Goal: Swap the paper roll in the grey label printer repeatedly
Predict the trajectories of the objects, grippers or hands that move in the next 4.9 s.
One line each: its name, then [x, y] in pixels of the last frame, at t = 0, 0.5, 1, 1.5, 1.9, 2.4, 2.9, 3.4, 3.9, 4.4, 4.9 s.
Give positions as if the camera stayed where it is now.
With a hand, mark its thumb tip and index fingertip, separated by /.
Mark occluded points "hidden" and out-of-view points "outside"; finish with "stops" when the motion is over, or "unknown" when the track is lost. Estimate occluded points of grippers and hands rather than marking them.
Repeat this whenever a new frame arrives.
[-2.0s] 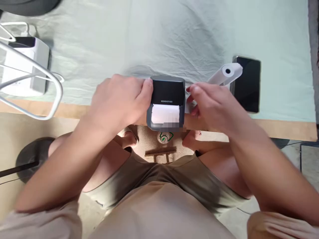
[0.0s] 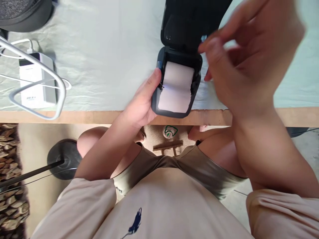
grey label printer: [177, 76] [180, 78] [157, 68] [153, 69] [155, 69] [162, 68] [165, 70] [164, 75] [161, 79] [159, 67] [165, 71]
thin paper roll with wide black core: [177, 81] [182, 85] [219, 66] [190, 90] stops
white paper roll with narrow core: [226, 65] [226, 65] [226, 65] [226, 65] [224, 65] [215, 58] [208, 57] [178, 69] [175, 69] [159, 81] [167, 89]
left hand: [158, 65]/[180, 71] [169, 72]/[175, 73] [133, 58]/[155, 61] [131, 61]/[152, 63] [131, 58]/[154, 64] [141, 62]/[160, 69] [146, 63]/[160, 74] [151, 66]/[159, 70] [153, 66]/[160, 73] [147, 67]/[157, 75] [167, 105]/[156, 66]
right hand: [208, 42]/[199, 49] [189, 87]/[178, 70] [218, 86]/[240, 55] [231, 75]/[230, 44] [218, 76]/[225, 61] [199, 84]/[229, 61] [181, 80]/[192, 50] [165, 77]/[187, 77] [177, 68]/[178, 77] [164, 91]/[165, 91] unknown

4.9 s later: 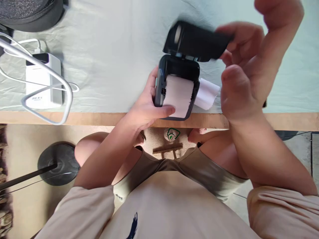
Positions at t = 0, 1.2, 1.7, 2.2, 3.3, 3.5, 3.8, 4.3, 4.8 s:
grey label printer: [178, 76] [175, 88] [181, 80] [179, 82] [165, 79] [166, 77] [167, 79] stops
white paper roll with narrow core: [178, 93] [170, 113] [180, 91] [182, 95] [237, 68] [244, 64] [228, 75] [243, 73] [243, 73]
left hand: [180, 108]/[168, 71] [154, 74]/[168, 82] [163, 73]/[174, 82] [167, 73]/[171, 82] [156, 76]/[151, 66] [157, 78]/[149, 66] [152, 80]/[146, 67] [155, 79]/[154, 69] [158, 77]/[154, 67]

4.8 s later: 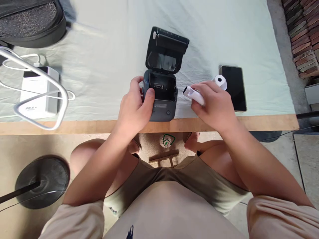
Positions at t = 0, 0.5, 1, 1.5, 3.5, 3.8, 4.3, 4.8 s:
grey label printer: [161, 88] [179, 99] [176, 95] [181, 95] [182, 108] [184, 109] [186, 100] [180, 98]
thin paper roll with wide black core: [194, 96] [188, 94] [183, 105] [181, 107] [180, 129] [183, 131] [188, 110] [222, 93]
left hand: [151, 87]/[147, 79] [173, 97]/[167, 85] [168, 93]/[167, 88] [177, 108]/[168, 88] [155, 83]/[174, 97] [161, 80]/[184, 97] [176, 90]/[180, 99] [163, 85]/[176, 96]
right hand: [196, 101]/[188, 89] [190, 97]/[179, 89] [178, 108]/[172, 102] [207, 95]/[202, 82] [190, 107]/[193, 84] [183, 118]/[183, 94] [191, 103]/[193, 99] [215, 97]/[217, 80]

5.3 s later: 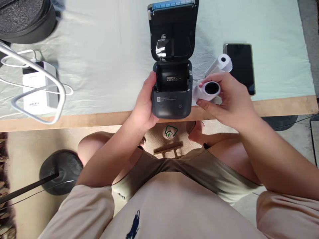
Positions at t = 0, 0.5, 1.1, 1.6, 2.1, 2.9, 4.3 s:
grey label printer: [172, 80] [174, 80] [178, 83] [179, 84] [183, 84] [180, 99] [188, 90]
thin paper roll with wide black core: [207, 92] [218, 91] stops
white paper roll with narrow core: [219, 66] [219, 67] [198, 74] [179, 88] [183, 95] [176, 121] [189, 97]
left hand: [153, 60]/[176, 76] [155, 65]/[177, 75] [156, 70]/[174, 77] [168, 73]/[171, 83] [183, 100]/[175, 74] [176, 87]/[181, 81] [174, 79]/[178, 83]
right hand: [195, 102]/[197, 88] [207, 74]/[221, 54] [202, 85]/[197, 61] [180, 93]/[178, 95] [220, 67]/[213, 23] [186, 106]/[173, 84] [194, 101]/[185, 76]

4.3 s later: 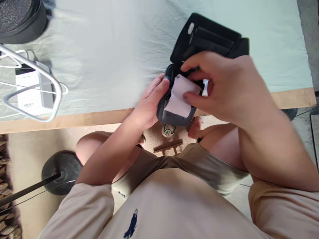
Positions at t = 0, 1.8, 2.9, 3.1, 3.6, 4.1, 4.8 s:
grey label printer: [182, 86] [175, 80] [167, 80] stops
white paper roll with narrow core: [183, 93] [219, 67] [215, 64] stops
black smartphone: [242, 49] [242, 49] [235, 59] [232, 57] [232, 59] stops
left hand: [168, 75]/[172, 79] [165, 72]/[162, 83] [154, 76]/[146, 94] [154, 76]/[146, 93] [154, 78]/[146, 92] [150, 79]/[146, 90] [151, 79]/[146, 90]
right hand: [189, 97]/[179, 71] [220, 78]/[214, 55] [220, 81]/[244, 46] [223, 79]/[241, 45] [253, 58]/[267, 35] [238, 74]/[252, 52] [262, 52]/[264, 39]

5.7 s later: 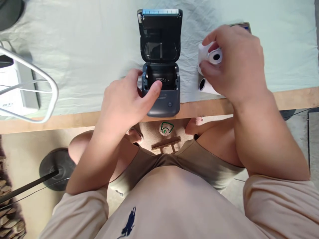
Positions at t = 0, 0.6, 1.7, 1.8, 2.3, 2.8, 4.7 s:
grey label printer: [161, 77] [161, 85] [161, 85] [161, 85] [161, 85] [162, 80] [157, 73]
white paper roll with narrow core: [210, 56] [171, 80] [163, 74] [163, 74] [148, 93] [161, 95] [155, 102]
left hand: [155, 84]/[148, 83] [170, 86]/[167, 84] [146, 55]/[133, 69] [145, 57]/[134, 70] [150, 80]/[141, 81] [157, 102]/[143, 75] [129, 54]/[158, 66]
right hand: [205, 69]/[198, 47] [169, 63]/[177, 55] [169, 73]/[162, 73] [167, 73]/[160, 73] [151, 100]/[162, 106] [165, 37]/[158, 26] [158, 80]/[160, 25]

